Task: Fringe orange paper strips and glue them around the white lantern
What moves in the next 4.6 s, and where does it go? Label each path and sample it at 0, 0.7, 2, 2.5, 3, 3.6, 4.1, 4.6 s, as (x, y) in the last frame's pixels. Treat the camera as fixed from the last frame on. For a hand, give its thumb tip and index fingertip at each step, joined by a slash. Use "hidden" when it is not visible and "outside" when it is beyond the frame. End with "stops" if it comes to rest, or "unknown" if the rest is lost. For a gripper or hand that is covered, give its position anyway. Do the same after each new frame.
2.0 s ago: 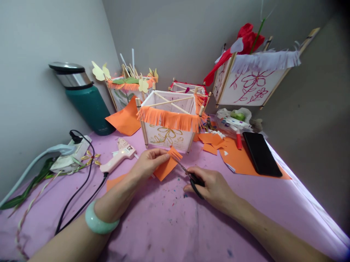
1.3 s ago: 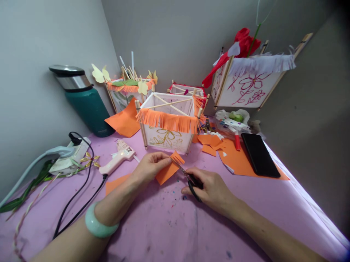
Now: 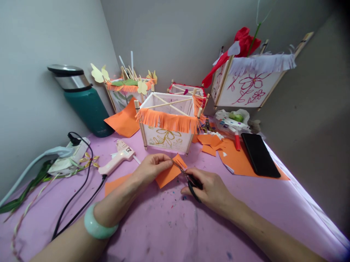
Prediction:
left hand: (176, 162)/(172, 167) (173, 159)/(172, 162) (172, 157)/(171, 162) (175, 161)/(173, 165) (175, 160)/(173, 166) (174, 159)/(173, 163) stops

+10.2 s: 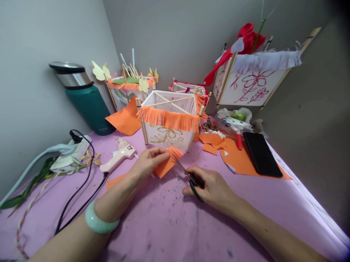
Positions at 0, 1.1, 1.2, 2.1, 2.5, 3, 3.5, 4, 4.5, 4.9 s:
left hand: (172, 154)/(171, 156) (173, 155)/(172, 157) (173, 155)/(172, 157) (176, 159)/(174, 164) (176, 158)/(174, 164) (172, 153)/(172, 157) (173, 153)/(173, 157) (173, 154)/(173, 158) (176, 157)/(173, 162) (176, 158)/(174, 164)

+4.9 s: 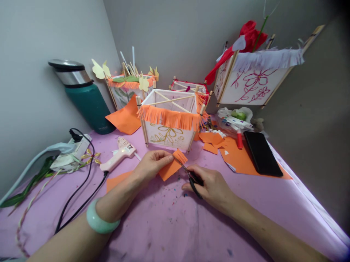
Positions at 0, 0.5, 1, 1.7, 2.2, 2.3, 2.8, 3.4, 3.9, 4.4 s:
folded orange paper strip with fringe: (172, 167) (173, 167) (167, 160) (169, 161) (169, 161) (169, 161) (173, 165) (172, 165) (167, 159) (169, 160)
left hand: (176, 157)/(174, 163) (177, 158)/(175, 163) (171, 151)/(172, 153) (173, 152)/(173, 155) (174, 153)/(173, 156) (174, 153)/(173, 156) (177, 157)/(175, 161) (175, 157)/(173, 162) (170, 150)/(171, 153) (173, 152)/(174, 154)

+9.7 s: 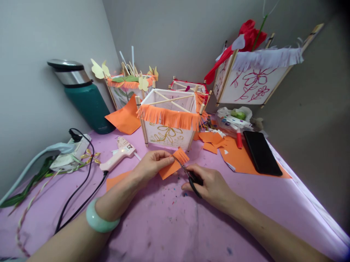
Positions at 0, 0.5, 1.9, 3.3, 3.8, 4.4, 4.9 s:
folded orange paper strip with fringe: (173, 164) (169, 159) (172, 160) (173, 162) (170, 158) (171, 159) (174, 161)
left hand: (177, 157)/(175, 163) (173, 152)/(173, 154) (175, 154)/(173, 159) (175, 155)/(174, 160) (173, 152)/(173, 155) (174, 152)/(174, 156) (176, 156)/(174, 160)

